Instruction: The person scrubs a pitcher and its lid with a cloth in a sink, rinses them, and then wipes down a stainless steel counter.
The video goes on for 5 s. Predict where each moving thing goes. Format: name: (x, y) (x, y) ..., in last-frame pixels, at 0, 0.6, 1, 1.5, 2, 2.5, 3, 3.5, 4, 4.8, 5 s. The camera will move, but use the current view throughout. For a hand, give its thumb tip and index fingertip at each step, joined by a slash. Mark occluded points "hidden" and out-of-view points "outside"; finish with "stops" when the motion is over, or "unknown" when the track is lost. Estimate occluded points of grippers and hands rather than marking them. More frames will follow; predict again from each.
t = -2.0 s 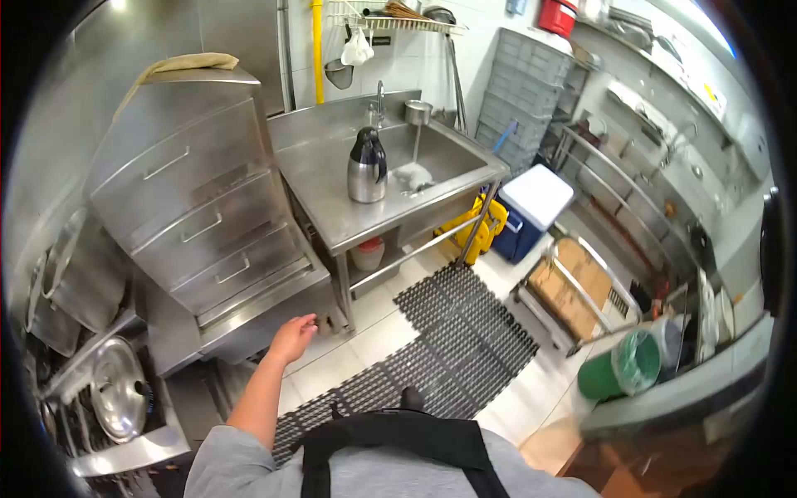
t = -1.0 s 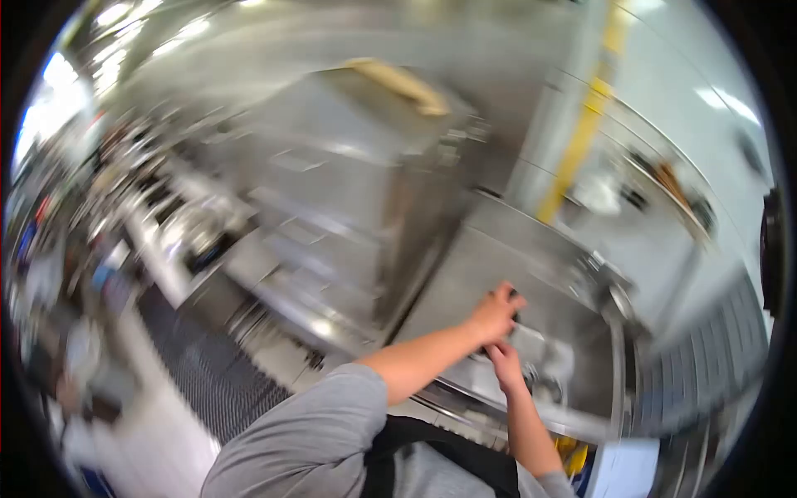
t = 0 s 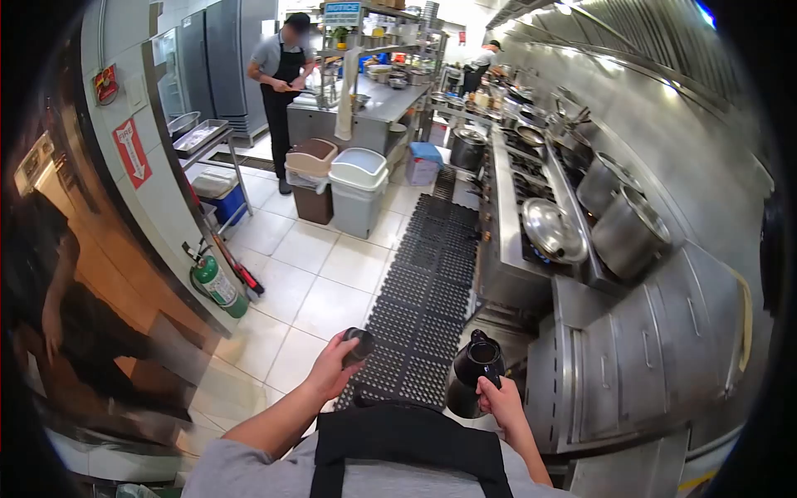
steel pitcher with black top and handle: (473, 377) (394, 222) (334, 147) (308, 99) (286, 92) (327, 83) (382, 84) (368, 91) (308, 67) hidden hidden
black round pitcher lid: (356, 346) (284, 229) (258, 197) (264, 128) (238, 129) (264, 98) (311, 90) (301, 89) (268, 101) (229, 104) (228, 103)
left hand: (353, 339)/(359, 333) (281, 227)/(281, 229) (255, 196)/(253, 198) (262, 128)/(261, 131) (236, 130)/(238, 133) (261, 95)/(267, 99) (306, 88)/(312, 91) (299, 89)/(300, 93) (268, 104)/(265, 101) (231, 107)/(229, 110) (231, 106)/(229, 110)
right hand: (481, 379)/(482, 392) (389, 213)/(396, 223) (342, 122)/(344, 129) (309, 79)/(311, 83) (289, 78)/(289, 79) (332, 73)/(333, 77) (388, 76)/(386, 81) (389, 89)/(389, 87) (297, 83)/(297, 81) (229, 100)/(225, 104) (228, 98)/(223, 103)

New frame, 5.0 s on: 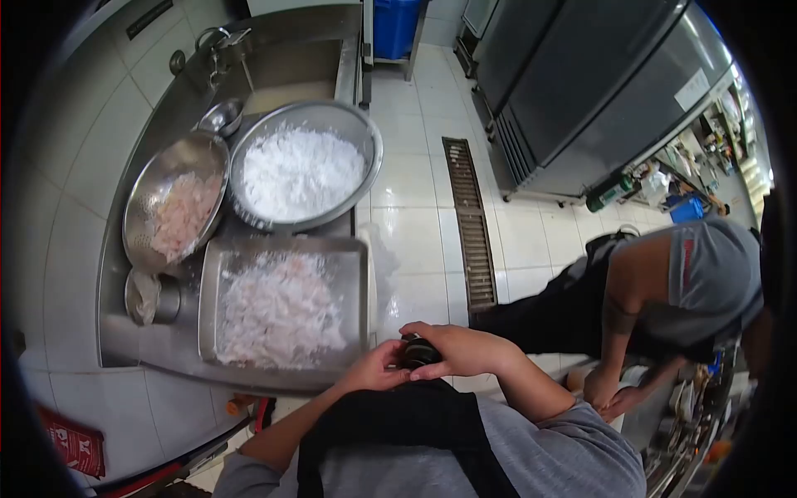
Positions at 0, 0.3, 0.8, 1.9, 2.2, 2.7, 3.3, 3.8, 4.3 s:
black round pitcher lid: (418, 354) (441, 262) (436, 114) (543, 108) (501, 128) (585, 162) (644, 195) (672, 198) (684, 184)
left hand: (412, 374)/(411, 347) (446, 283)/(439, 265) (439, 123)/(421, 109) (544, 104)/(541, 109) (502, 127)/(498, 126) (579, 158)/(573, 153) (644, 195)/(642, 189) (672, 200)/(673, 199) (685, 185)/(682, 181)
right hand: (415, 376)/(406, 332) (451, 274)/(434, 244) (482, 181)/(486, 178) (563, 245)/(565, 249) (579, 247)/(581, 255) (638, 214)/(636, 217) (646, 291)/(644, 297) (659, 265)/(657, 269) (690, 189)/(688, 189)

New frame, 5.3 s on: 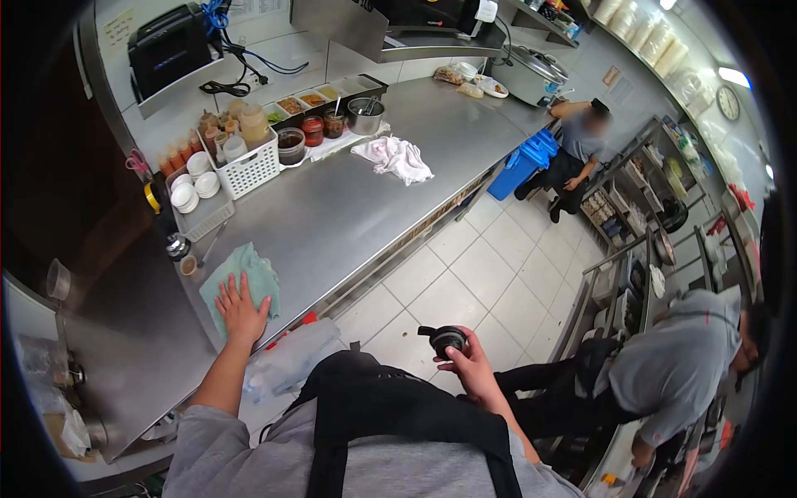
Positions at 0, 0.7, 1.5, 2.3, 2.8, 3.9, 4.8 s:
black round pitcher lid: (448, 342) (501, 207) (552, 165) (561, 150) (554, 134) hidden hidden
light green cloth: (240, 289) (387, 169) (460, 124) (524, 110) (505, 134) (457, 133) (469, 102)
left hand: (268, 300)/(241, 273) (394, 161)/(384, 159) (478, 127)/(468, 114) (539, 116)/(537, 115) (523, 143)/(525, 136) (465, 124)/(452, 115) (483, 100)/(474, 95)
right hand: (447, 349)/(452, 330) (498, 209)/(507, 206) (549, 165)/(554, 166) (559, 149)/(563, 151) (554, 135)/(555, 132) (404, 102)/(395, 98) (525, 123)/(522, 120)

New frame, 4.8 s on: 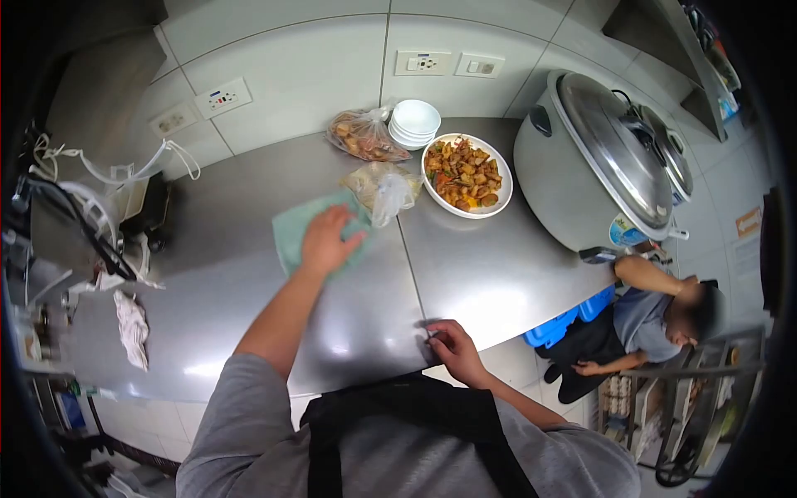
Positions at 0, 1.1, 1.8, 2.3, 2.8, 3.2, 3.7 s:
light green cloth: (320, 234) (271, 387) (130, 392) (88, 377) (70, 361) (61, 345) (60, 338)
left hand: (362, 236)/(351, 215) (244, 497)/(228, 486) (152, 481)/(151, 480) (96, 421)/(96, 418) (80, 392)/(70, 379) (78, 410)/(73, 405) unknown
right hand: (431, 342)/(430, 330) (285, 411)/(251, 379) (143, 402)/(123, 396) (94, 390)/(81, 377) (70, 368)/(63, 354) (61, 350)/(56, 336) (59, 340)/(56, 326)

